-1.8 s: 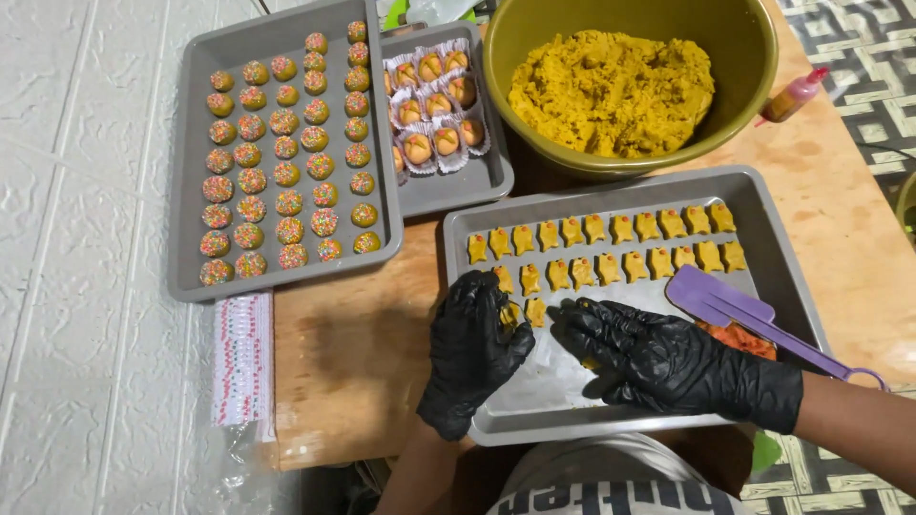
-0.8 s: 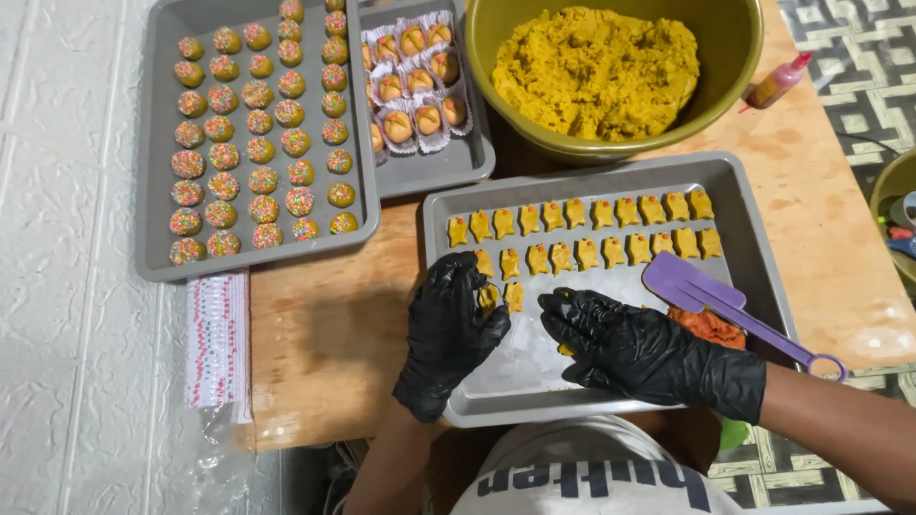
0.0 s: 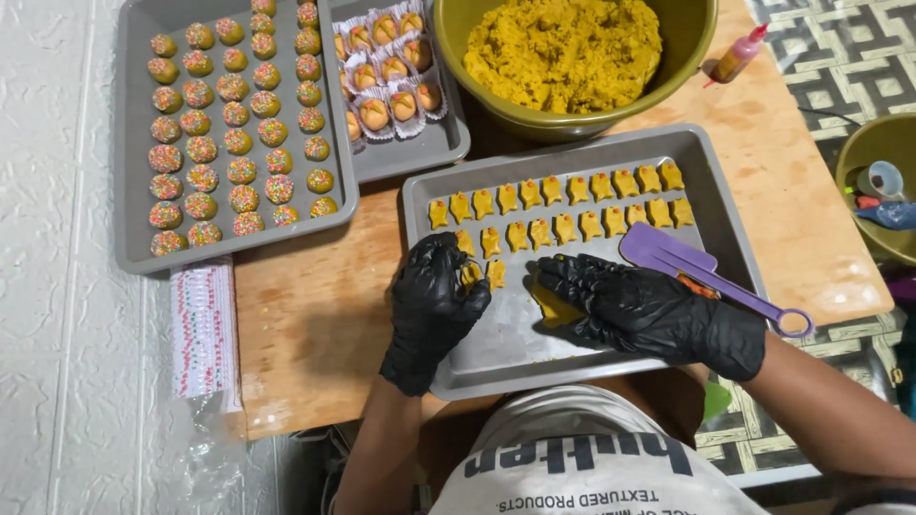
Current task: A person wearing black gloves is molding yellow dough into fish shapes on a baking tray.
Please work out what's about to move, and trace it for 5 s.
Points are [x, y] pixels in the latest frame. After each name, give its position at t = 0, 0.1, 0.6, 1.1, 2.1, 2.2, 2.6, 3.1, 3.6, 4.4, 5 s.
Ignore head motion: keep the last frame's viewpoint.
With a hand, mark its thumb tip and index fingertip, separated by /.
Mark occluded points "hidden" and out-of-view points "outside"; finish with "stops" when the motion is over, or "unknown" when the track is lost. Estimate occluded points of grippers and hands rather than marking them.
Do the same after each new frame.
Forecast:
right hand: [564, 327]/[538, 270] [571, 333]/[552, 281] [563, 350]/[542, 287] [561, 337]/[537, 293] [561, 332]/[535, 321] [564, 333]/[536, 323] [578, 347]/[548, 330] [579, 349]/[550, 296] [589, 368]/[548, 328] [604, 404]/[540, 339] [613, 394]/[546, 334]

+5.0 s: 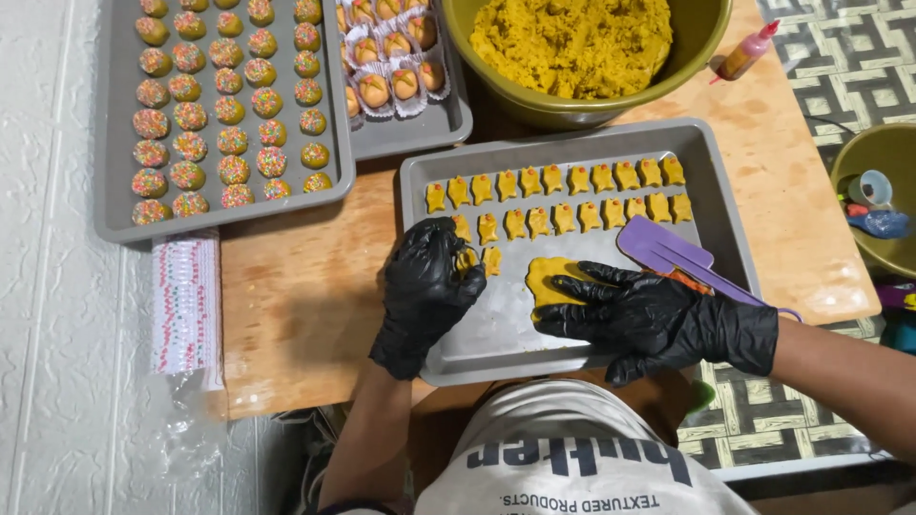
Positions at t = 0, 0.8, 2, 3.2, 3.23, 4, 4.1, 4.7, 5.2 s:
flattened piece of yellow dough: [558, 288] [559, 310] [548, 302] [567, 314] [568, 312] [568, 309] [569, 309] stops
right hand: [608, 391]/[543, 328] [584, 374]/[541, 293] [556, 343]/[528, 321] [563, 340]/[533, 304] [563, 339]/[534, 304] [563, 343]/[537, 290] [568, 342]/[539, 290] [576, 334]/[548, 284] [596, 303]/[559, 269]

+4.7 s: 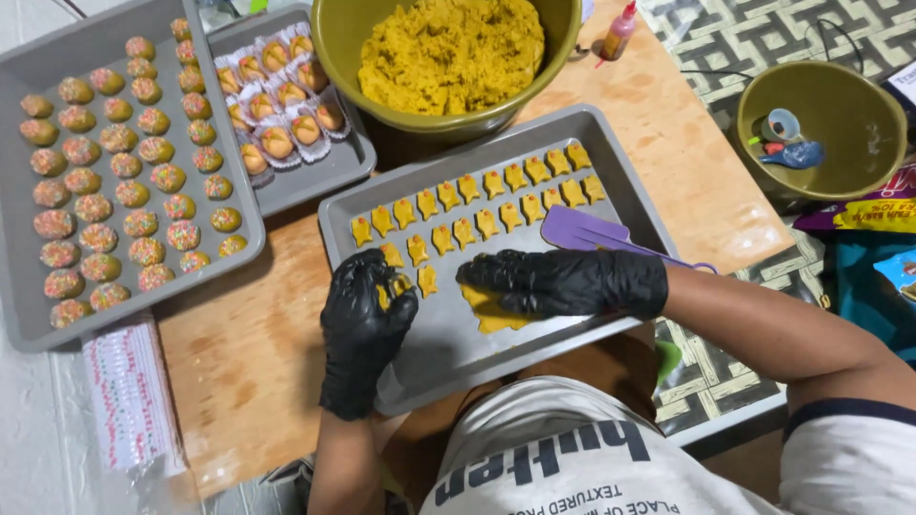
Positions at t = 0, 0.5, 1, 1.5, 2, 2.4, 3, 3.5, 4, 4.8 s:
flattened piece of yellow dough: [497, 302] [507, 297] [503, 306] [504, 313] [499, 293] [499, 310] [502, 302] [505, 300] [517, 299] [517, 299]
small metal fish-shaped cookie cutter: [398, 288] [397, 293] [398, 296] [400, 294] [403, 295] [398, 296] [396, 295] [399, 295] [484, 289] [484, 284]
left hand: [417, 285]/[388, 264] [409, 285]/[389, 274] [417, 287]/[383, 264] [420, 290]/[381, 260] [417, 291]/[382, 260] [415, 291]/[380, 262] [416, 293]/[377, 262] [415, 297]/[389, 274] [487, 272]/[482, 251] [492, 300]/[490, 263]
right hand: [507, 329]/[473, 288] [516, 297]/[480, 272] [492, 319]/[456, 294] [490, 337]/[464, 312] [508, 367]/[467, 349] [505, 349]/[462, 306] [492, 308]/[452, 286] [510, 299]/[464, 262] [542, 296]/[560, 296] [534, 323]/[505, 301]

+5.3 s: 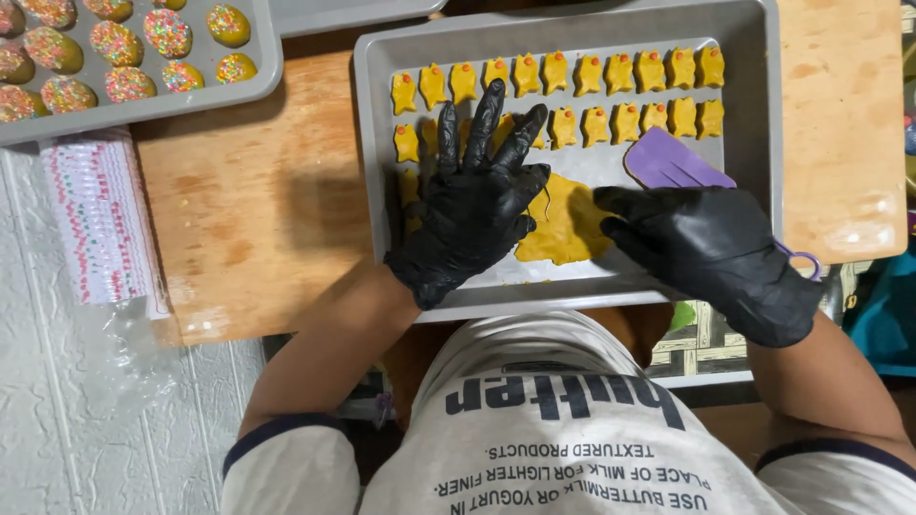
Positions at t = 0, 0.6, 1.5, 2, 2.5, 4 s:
small metal fish-shaped cookie cutter: [538, 202] [535, 206] [523, 206] [518, 208] stops
left hand: [525, 200]/[542, 180] [514, 169]/[546, 140] [499, 153]/[519, 97] [504, 155]/[518, 98] [509, 157]/[518, 99] [505, 157]/[512, 94]
right hand: [614, 225]/[600, 192] [609, 247]/[599, 216] [528, 191]/[525, 189] [542, 251]/[512, 189] [557, 236]/[520, 181] [533, 253]/[504, 188]

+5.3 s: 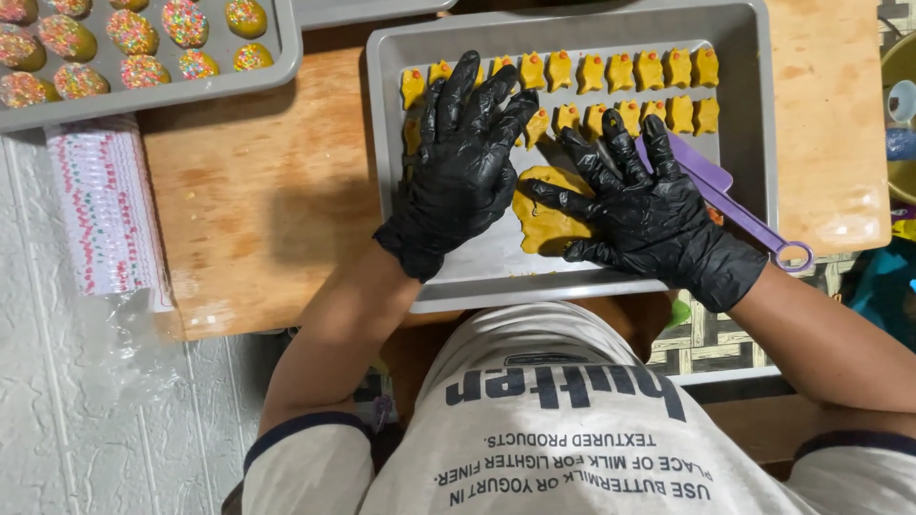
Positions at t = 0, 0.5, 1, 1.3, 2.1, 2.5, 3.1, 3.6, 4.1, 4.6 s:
left hand: [495, 159]/[531, 99] [499, 168]/[532, 102] [502, 157]/[535, 105] [508, 160]/[539, 105] [503, 160]/[545, 116] [530, 206]/[543, 155] [503, 193]/[549, 146] [540, 170]/[542, 140] [548, 178]/[541, 146] [561, 175]/[546, 134]
right hand: [547, 251]/[524, 180] [571, 244]/[534, 181] [566, 238]/[532, 177] [562, 245]/[536, 175] [582, 247]/[558, 154] [577, 225]/[557, 155] [603, 194]/[578, 154] [564, 175]/[553, 144] [567, 190]/[557, 164] [571, 200]/[558, 179]

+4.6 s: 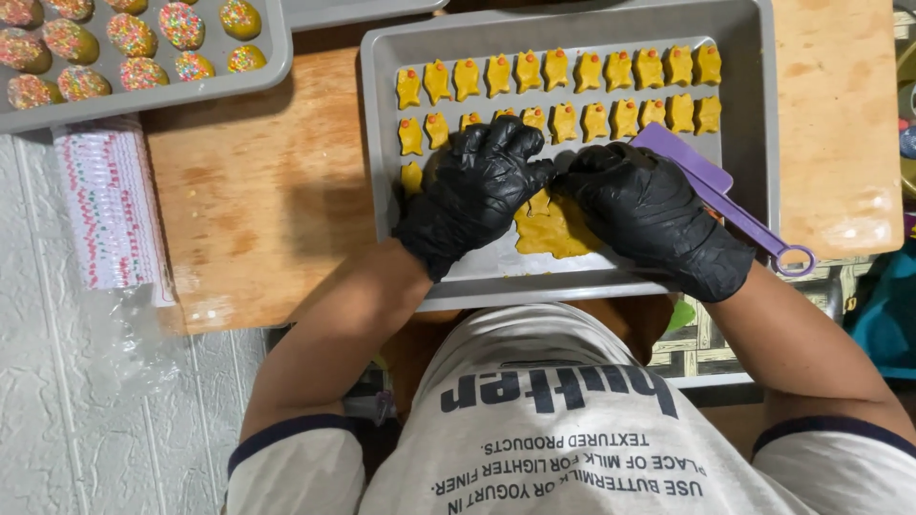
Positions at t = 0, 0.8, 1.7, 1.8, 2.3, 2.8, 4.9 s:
left hand: [557, 176]/[542, 135] [550, 173]/[542, 146] [526, 173]/[515, 151] [519, 171]/[502, 155] [533, 190]/[509, 147] [527, 208]/[504, 183] [515, 204]/[502, 194]
right hand: [566, 202]/[554, 180] [573, 205]/[556, 180] [570, 206]/[558, 183] [572, 208]/[558, 179] [564, 202]/[551, 174] [569, 198]/[554, 175] [570, 203]/[551, 162]

